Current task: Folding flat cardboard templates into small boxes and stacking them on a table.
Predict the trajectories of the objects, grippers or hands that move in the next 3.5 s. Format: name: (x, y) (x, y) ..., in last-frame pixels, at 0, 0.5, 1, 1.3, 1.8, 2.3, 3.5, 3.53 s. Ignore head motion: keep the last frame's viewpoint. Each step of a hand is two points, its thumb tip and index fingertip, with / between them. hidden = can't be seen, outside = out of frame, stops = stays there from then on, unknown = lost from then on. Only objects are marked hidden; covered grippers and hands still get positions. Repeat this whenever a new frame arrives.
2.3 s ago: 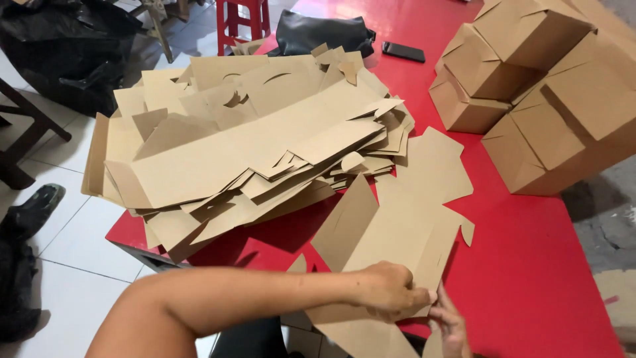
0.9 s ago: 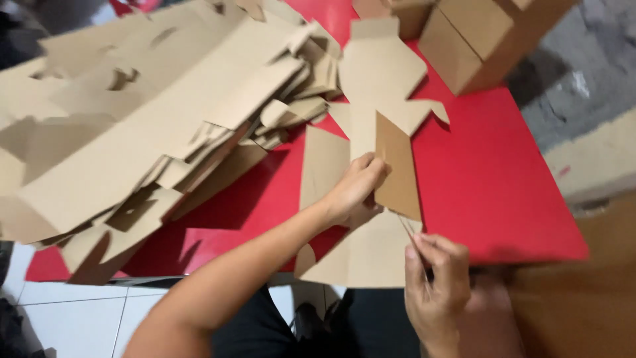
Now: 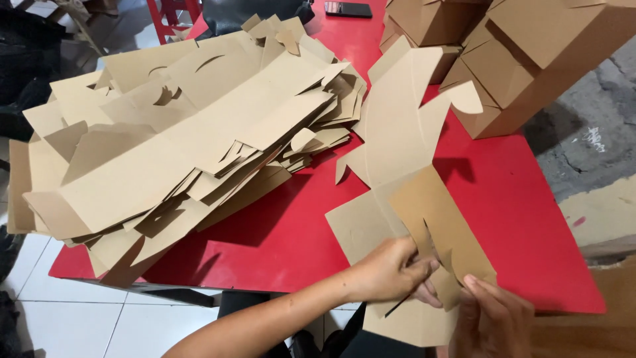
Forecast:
brown cardboard box template: (412, 234) (414, 225) (418, 230) (418, 227) (409, 219) (404, 204) (376, 203) (378, 205)
left hand: (438, 262)/(423, 282) (441, 260)/(421, 286) (431, 253)/(436, 249) (439, 253)/(446, 244) (434, 262)/(437, 250) (423, 251)/(404, 262) (363, 245)/(361, 246) (361, 244)/(359, 247)
right hand: (468, 292)/(469, 284) (458, 299)/(455, 293) (446, 293)/(444, 289) (454, 291)/(456, 291) (446, 287)/(447, 277) (435, 274)/(438, 262) (455, 197)/(446, 169) (444, 194)/(440, 157)

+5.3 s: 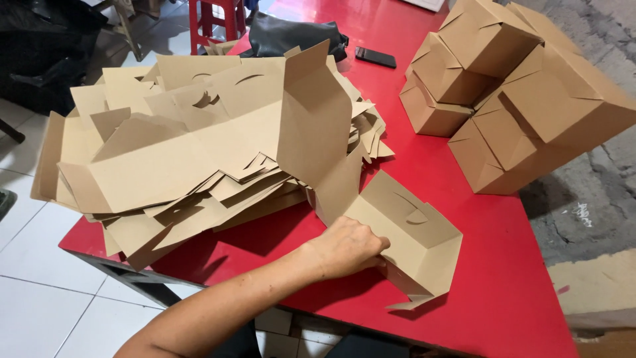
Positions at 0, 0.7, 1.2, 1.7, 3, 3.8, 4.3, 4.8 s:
brown cardboard box template: (386, 237) (385, 237) (381, 237) (379, 249) (388, 247) (395, 243) (397, 250) (391, 250)
left hand: (383, 263)/(376, 249) (384, 263)/(376, 251) (373, 265)/(357, 250) (370, 275)/(354, 256) (352, 238)/(339, 233) (362, 234)/(346, 234) (357, 228)/(346, 225) (350, 228)/(342, 227)

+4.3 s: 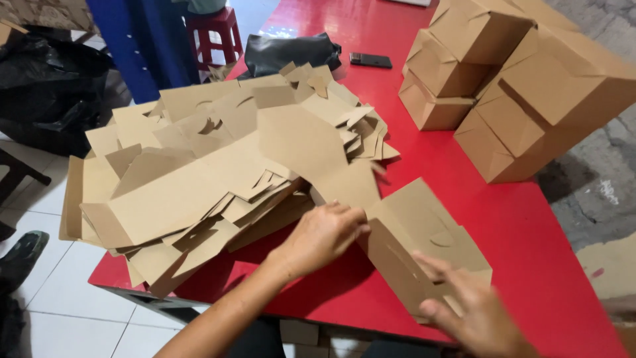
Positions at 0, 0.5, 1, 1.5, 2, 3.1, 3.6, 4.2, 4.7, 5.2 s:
left hand: (365, 229)/(353, 228) (358, 230)/(350, 229) (312, 40)/(336, 57) (360, 58)/(397, 48) (340, 74)/(376, 63) (339, 90)/(378, 91) (339, 100)/(372, 98) (377, 252)/(374, 249) (376, 270)/(370, 256) (377, 271)/(367, 257)
right hand: (425, 298)/(422, 261) (432, 302)/(437, 294) (431, 302)/(433, 295) (430, 304)/(431, 297) (429, 306)/(431, 299) (428, 304)/(430, 297) (425, 303)/(427, 294) (426, 301)/(427, 296) (428, 304)/(430, 298) (428, 307)/(430, 300)

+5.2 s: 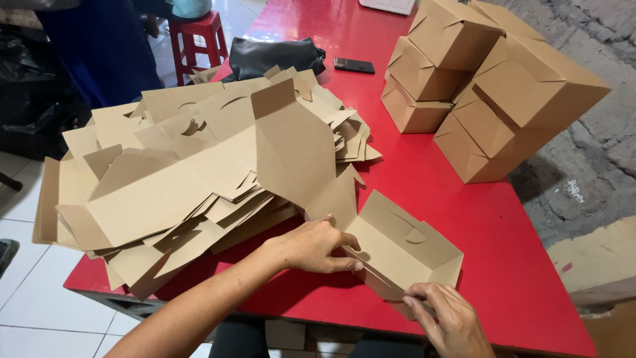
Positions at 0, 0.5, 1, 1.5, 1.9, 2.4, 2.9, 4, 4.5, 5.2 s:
left hand: (359, 269)/(350, 257) (359, 269)/(351, 255) (358, 268)/(352, 255) (357, 263)/(350, 252) (359, 263)/(350, 252) (359, 264)/(349, 251) (360, 263)/(352, 248) (360, 256)/(354, 243) (356, 276)/(355, 255) (417, 270)/(427, 264)
right hand: (409, 302)/(411, 296) (409, 302)/(411, 296) (407, 300)/(408, 295) (422, 321)/(409, 267) (441, 194)/(463, 201) (437, 197)/(456, 178) (388, 215)/(401, 163) (432, 243)/(432, 203) (418, 312)/(417, 272) (417, 300)/(419, 278)

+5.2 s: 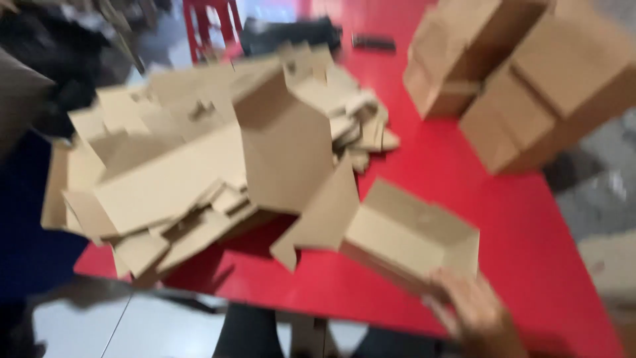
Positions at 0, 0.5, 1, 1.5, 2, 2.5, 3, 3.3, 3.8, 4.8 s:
brown cardboard box template: (390, 239) (391, 231) (374, 235) (366, 228) (372, 232) (373, 229) (371, 230) (369, 229) (373, 231) (375, 245)
left hand: (435, 281)/(446, 274) (366, 241)/(351, 233) (367, 243)/(352, 241) (354, 232)/(363, 225) (359, 248)/(361, 241) (366, 251)/(365, 244) (376, 259)/(376, 253) (372, 260)/(372, 255) (389, 266)/(382, 258) (389, 278)/(380, 277)
right hand: (431, 300)/(434, 278) (431, 271)/(429, 252) (420, 271)/(418, 269) (418, 254)/(420, 248) (433, 250)/(431, 245) (420, 249)/(420, 244) (404, 261)/(401, 253) (406, 264)/(402, 255) (409, 263)/(406, 254) (423, 269)/(420, 256)

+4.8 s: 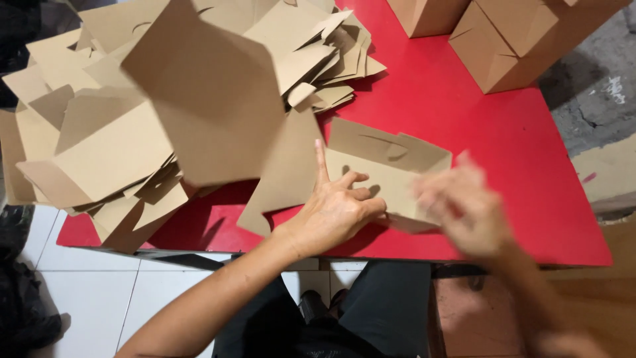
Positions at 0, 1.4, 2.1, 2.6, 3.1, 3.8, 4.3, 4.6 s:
brown cardboard box template: (366, 179) (345, 214) (345, 233) (354, 216) (367, 184) (341, 165) (337, 163) (336, 162)
left hand: (383, 210)/(374, 211) (316, 261)/(308, 233) (300, 165)/(288, 162) (326, 167)/(311, 125) (349, 174)/(341, 134) (324, 200)/(318, 198) (338, 196)/(329, 202) (343, 196)/(329, 202)
right hand: (417, 197)/(414, 184) (382, 185)/(363, 176) (394, 260)/(379, 228) (432, 156)/(428, 140) (439, 154)/(440, 143) (414, 189)/(414, 181) (400, 182)/(399, 179) (401, 181)/(395, 175)

